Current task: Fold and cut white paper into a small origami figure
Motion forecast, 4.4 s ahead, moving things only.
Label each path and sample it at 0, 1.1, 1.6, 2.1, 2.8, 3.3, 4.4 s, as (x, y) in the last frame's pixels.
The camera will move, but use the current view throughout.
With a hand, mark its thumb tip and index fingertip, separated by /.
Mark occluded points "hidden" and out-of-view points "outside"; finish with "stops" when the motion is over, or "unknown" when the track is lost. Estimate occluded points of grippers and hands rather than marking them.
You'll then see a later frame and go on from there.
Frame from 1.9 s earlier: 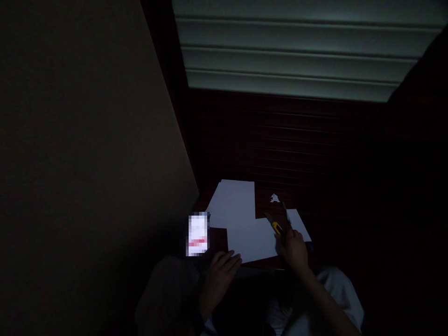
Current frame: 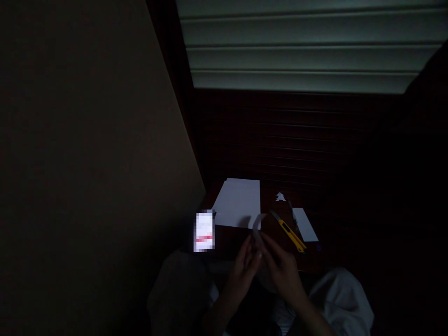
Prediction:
white paper sheet: (262, 245) (270, 264) (270, 254) (274, 257) (274, 255) (274, 260) (274, 260)
left hand: (257, 255)/(252, 240) (237, 235)/(237, 235) (242, 236)/(242, 236) (241, 238)/(243, 237) stops
right hand: (264, 253)/(262, 236) (285, 249)/(289, 258) (280, 246)/(276, 246) (285, 251)/(276, 245) (286, 252)/(277, 244) (285, 255)/(278, 252) (287, 255)/(278, 250)

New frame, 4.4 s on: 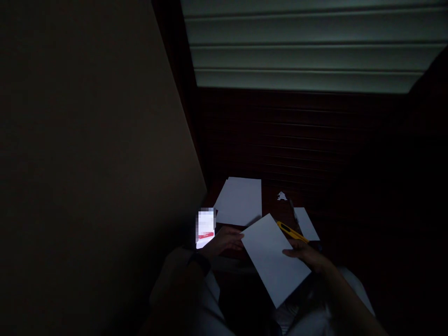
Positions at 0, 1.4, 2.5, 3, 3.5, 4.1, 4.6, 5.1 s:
white paper sheet: (275, 258) (277, 256) (262, 256) (260, 264) (262, 259) (263, 258) (263, 260) (260, 270)
left hand: (244, 235)/(246, 237) (244, 243)/(249, 240) (250, 235)/(251, 237) (254, 235)/(253, 239) (251, 233)/(250, 239) (252, 236)/(250, 237) (250, 234)/(251, 237) (253, 237)/(252, 235)
right hand: (288, 253)/(279, 248) (289, 251)/(281, 244) (277, 258)/(272, 250) (273, 259)/(267, 249) (275, 258)/(270, 249) (280, 261)/(276, 245) (275, 262)/(273, 245) (275, 255)/(272, 237)

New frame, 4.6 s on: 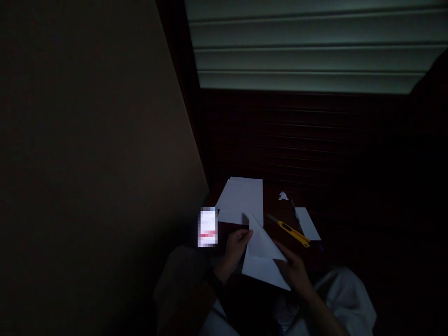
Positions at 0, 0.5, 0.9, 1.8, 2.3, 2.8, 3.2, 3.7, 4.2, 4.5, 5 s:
white paper sheet: (264, 258) (261, 268) (262, 265) (262, 266) (261, 266) (261, 267) (261, 267) (263, 267) (263, 258) (265, 252) (267, 258)
left hand: (252, 233)/(252, 236) (254, 236)/(254, 233) (257, 236)/(259, 231) (256, 240)/(257, 233) (255, 241)/(259, 234) (262, 240)/(262, 229) (262, 238)/(262, 229) (259, 238)/(261, 230) (258, 240)/(260, 230) (260, 238)/(262, 225) (259, 242)/(263, 230)
right hand: (275, 260)/(274, 243) (276, 253)/(273, 236) (266, 242)/(265, 234) (265, 225)/(263, 224) (266, 227)/(265, 226) (266, 227)/(265, 226) (266, 227)/(265, 226) (268, 227)/(265, 226) (267, 226)/(265, 222) (268, 224)/(266, 218) (271, 225)/(270, 218)

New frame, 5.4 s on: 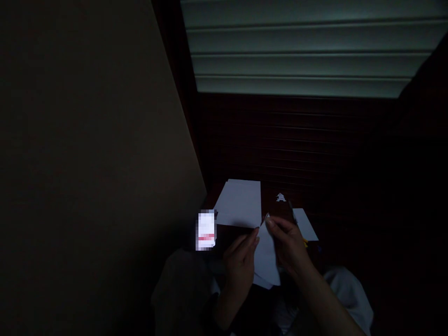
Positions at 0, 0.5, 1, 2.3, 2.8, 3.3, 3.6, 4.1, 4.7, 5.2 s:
white paper sheet: (265, 259) (266, 260) (264, 261) (257, 266) (257, 266) (259, 271) (260, 273) (260, 273) (263, 286) (263, 286)
right hand: (269, 223)/(267, 218) (268, 223)/(266, 217) (266, 225)/(264, 219) (261, 228)/(260, 227) (260, 228)/(260, 228) (259, 225)/(259, 226) (260, 224)/(260, 226) (261, 223)/(263, 224) (261, 220)/(263, 226) (261, 219)/(261, 223)

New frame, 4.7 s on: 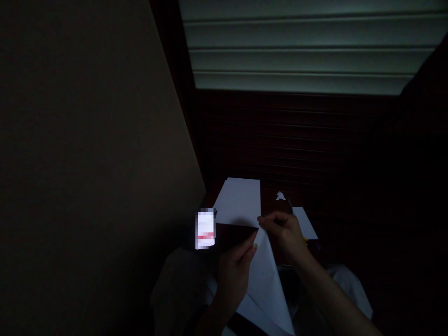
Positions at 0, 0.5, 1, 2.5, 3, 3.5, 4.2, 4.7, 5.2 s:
left hand: (254, 247)/(257, 234) (254, 247)/(257, 234) (252, 245)/(254, 233) (251, 248)/(253, 236) (254, 251)/(256, 239) (253, 252)/(256, 239) (252, 249)/(253, 241) (254, 254)/(255, 256) (254, 252)/(257, 257)
right hand: (261, 219)/(263, 225) (261, 219)/(261, 223) (262, 219)/(259, 224) (258, 229)/(258, 231) (262, 220)/(261, 222) (259, 229)/(259, 233) (260, 237)/(262, 245) (262, 238)/(266, 249) (262, 240)/(266, 252)

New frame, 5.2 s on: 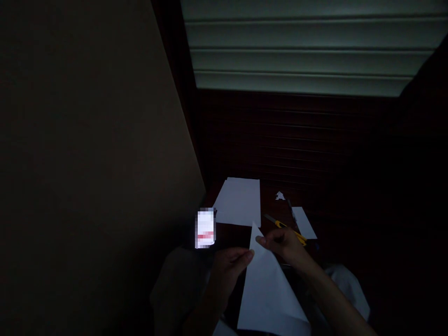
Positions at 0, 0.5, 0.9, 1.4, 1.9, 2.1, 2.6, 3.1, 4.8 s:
white paper sheet: (267, 289) (265, 284) (268, 289) (261, 287) (253, 276) (254, 272) (242, 250) (254, 239) (261, 236)
left hand: (253, 251)/(256, 256) (249, 250)/(253, 254) (250, 241)/(253, 247) (246, 222)/(246, 226) (246, 222)/(247, 228) (247, 223)/(249, 228) (233, 210)/(233, 213) (256, 217)/(255, 222) (259, 229)/(262, 234)
right hand: (261, 240)/(265, 252) (262, 242)/(266, 255) (260, 247)/(266, 261) (260, 253)/(266, 268) (261, 252)/(265, 268) (264, 252)/(267, 266) (284, 248)/(285, 262) (261, 227)/(257, 228) (276, 235)/(269, 239)

